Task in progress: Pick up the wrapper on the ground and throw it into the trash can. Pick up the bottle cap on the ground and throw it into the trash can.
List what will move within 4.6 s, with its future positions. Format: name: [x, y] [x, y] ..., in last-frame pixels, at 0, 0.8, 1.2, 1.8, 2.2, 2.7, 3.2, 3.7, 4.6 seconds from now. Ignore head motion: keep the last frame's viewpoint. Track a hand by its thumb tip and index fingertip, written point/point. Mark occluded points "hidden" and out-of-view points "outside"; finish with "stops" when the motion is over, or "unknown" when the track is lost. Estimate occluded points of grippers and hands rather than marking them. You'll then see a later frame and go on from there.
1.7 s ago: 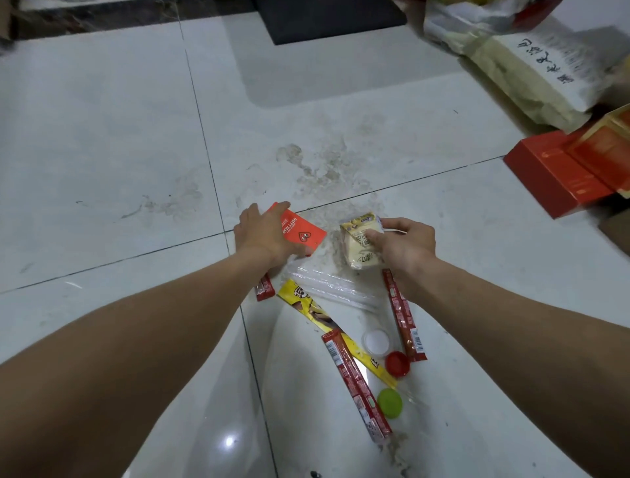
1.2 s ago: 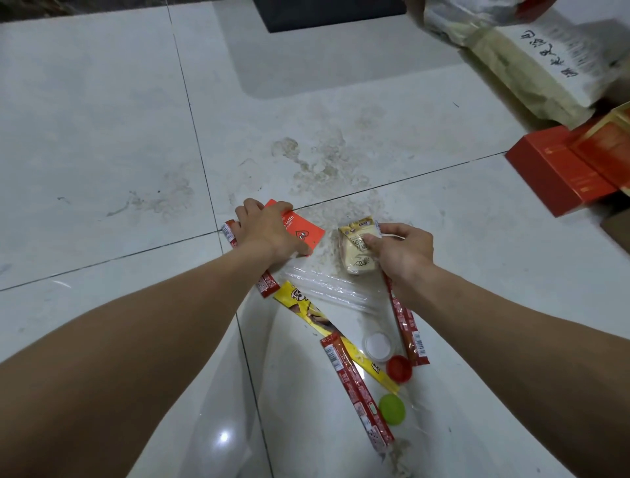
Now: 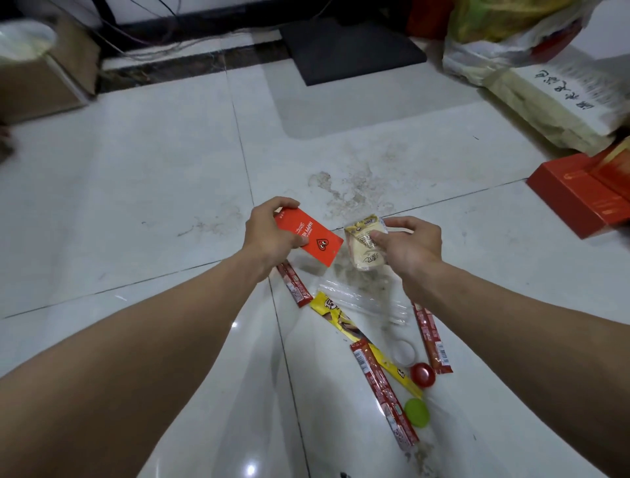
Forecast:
red paper tag: [309, 236] [46, 299] outside hidden hidden hidden hidden hidden hidden
clear and gold snack wrapper: [366, 242] [90, 257] outside hidden hidden hidden hidden hidden hidden
left hand: [311, 241]/[300, 205] [59, 296]/outside outside unknown
right hand: [371, 236]/[380, 223] [116, 240]/[117, 214] outside unknown

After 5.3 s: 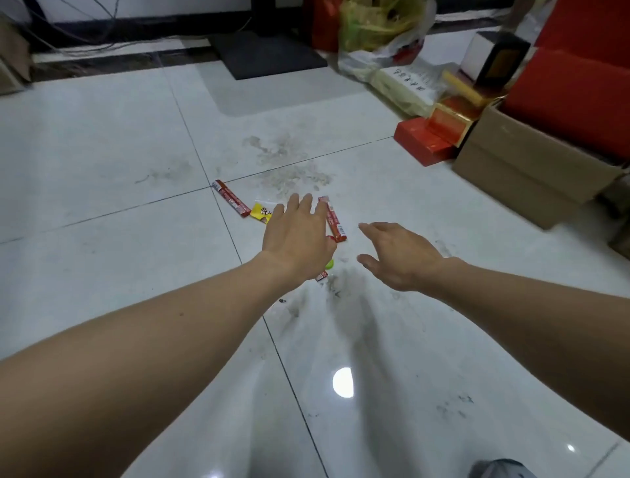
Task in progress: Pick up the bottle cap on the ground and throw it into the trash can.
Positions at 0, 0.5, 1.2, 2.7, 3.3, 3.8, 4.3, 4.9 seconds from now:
green bottle cap: [330, 263] [330, 263] [330, 263] [197, 208] outside hidden outside outside
red bottle cap: [328, 242] [328, 242] [333, 245] [238, 202] outside hidden hidden hidden
left hand: [331, 232]/[319, 198] [309, 252]/[293, 224] [320, 258]/[307, 235] [204, 214]/[191, 194] outside unknown
right hand: [360, 251]/[363, 223] [338, 248]/[326, 236] [335, 247]/[339, 253] [236, 216]/[239, 195] outside unknown

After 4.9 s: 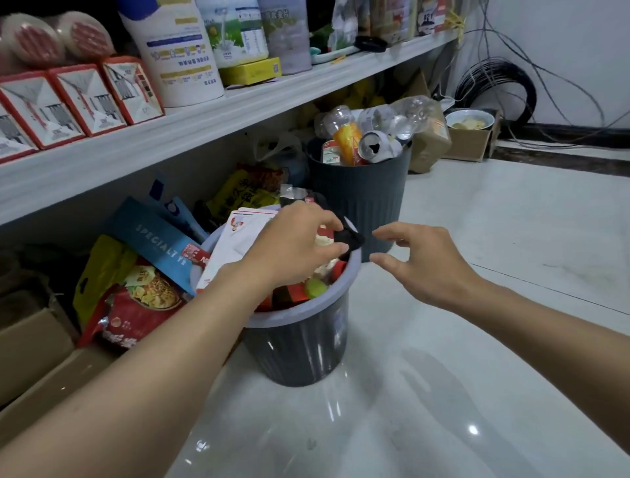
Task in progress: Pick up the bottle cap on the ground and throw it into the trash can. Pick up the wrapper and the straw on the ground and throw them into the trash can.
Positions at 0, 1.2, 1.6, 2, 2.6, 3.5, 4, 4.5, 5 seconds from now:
white bottle cap: outside outside outside outside outside outside outside outside [562, 278]
red stick wrapper: outside outside outside outside outside outside outside outside [590, 271]
left hand: [347, 241]/[344, 226] outside outside outside outside outside outside outside [599, 295]/[576, 247]
right hand: [371, 251]/[371, 226] outside outside outside outside outside outside outside [594, 310]/[604, 297]

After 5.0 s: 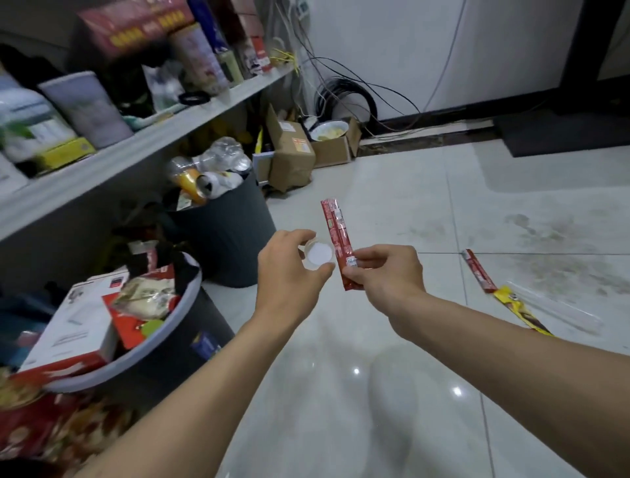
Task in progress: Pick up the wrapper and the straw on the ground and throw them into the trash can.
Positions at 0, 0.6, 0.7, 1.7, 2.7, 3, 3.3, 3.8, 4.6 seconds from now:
white bottle cap: [318, 254] [136, 297] [121, 312] [135, 334] stops
red stick wrapper: [341, 242] [188, 260] [167, 265] [139, 286] [165, 283] stops
yellow stick wrapper: [524, 312] [524, 312] [524, 312] [524, 312] [524, 312] [524, 312] [524, 312] [524, 312] [551, 327]
left hand: [335, 259]/[315, 230] [148, 303]/[130, 279] [131, 316]/[113, 290] [106, 327]/[96, 306] [315, 275]/[301, 245] [464, 268]/[436, 236] [553, 268]/[520, 233] [564, 308]/[543, 274] [553, 343]/[542, 308]
right hand: [345, 270]/[350, 258] [196, 285]/[205, 272] [176, 291]/[182, 277] [134, 302]/[150, 282] [361, 275]/[368, 242] [512, 270]/[519, 250] [605, 290]/[613, 270] [615, 363]/[612, 350] [588, 377]/[584, 374]

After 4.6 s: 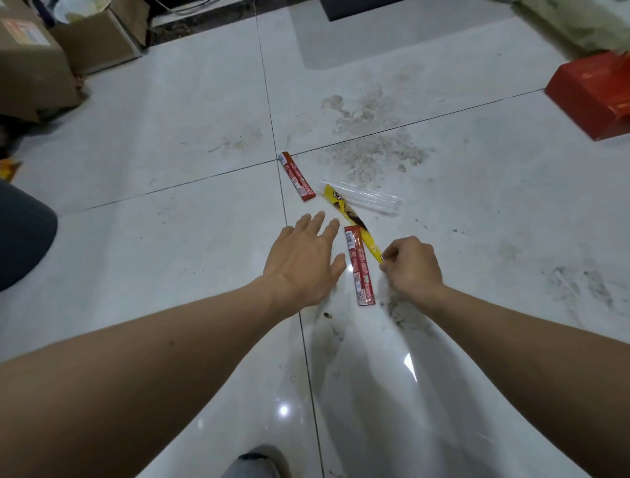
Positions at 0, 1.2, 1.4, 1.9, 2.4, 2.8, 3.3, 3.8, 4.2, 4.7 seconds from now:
yellow stick wrapper: [354, 223] [466, 252] [467, 257] [455, 263] [436, 272] [430, 233] [279, 196] outside outside outside
thin clear straw: hidden [380, 284] [381, 286] [388, 296] [391, 295] [393, 288] [220, 239] outside outside outside
left hand: [344, 247]/[336, 209] [364, 290]/[379, 277] [366, 293]/[376, 281] [370, 285]/[378, 283] [371, 281]/[380, 280] [366, 278]/[373, 272] [186, 239]/[192, 228] outside outside outside
right hand: [387, 262]/[385, 259] [445, 276]/[447, 272] [450, 287]/[453, 278] [472, 301]/[465, 297] [480, 314]/[466, 315] [453, 281]/[451, 273] [285, 230]/[288, 221] outside outside outside

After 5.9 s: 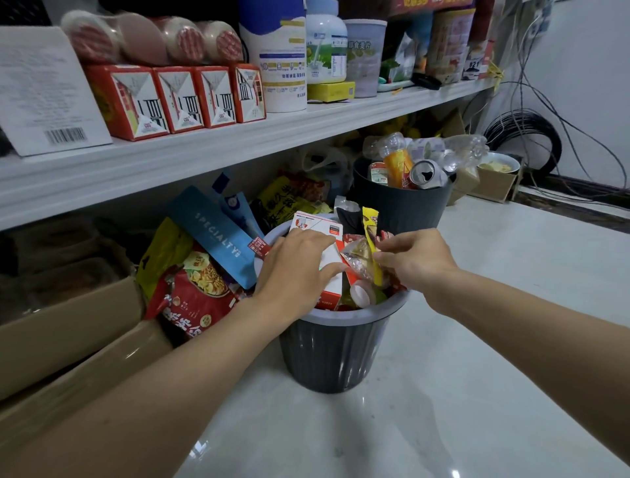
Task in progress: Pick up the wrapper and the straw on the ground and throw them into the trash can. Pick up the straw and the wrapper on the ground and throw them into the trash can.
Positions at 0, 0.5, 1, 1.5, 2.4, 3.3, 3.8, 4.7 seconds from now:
clear plastic sleeve: outside outside outside outside outside outside outside [595, 279]
red stick wrapper: outside outside outside outside outside outside outside [562, 292]
left hand: [346, 258]/[332, 229] [397, 239]/[383, 212] outside/[620, 254] outside outside outside outside [556, 287]/[553, 250]
right hand: [374, 250]/[377, 244] [411, 244]/[416, 227] outside outside outside outside outside [605, 319]/[608, 314]

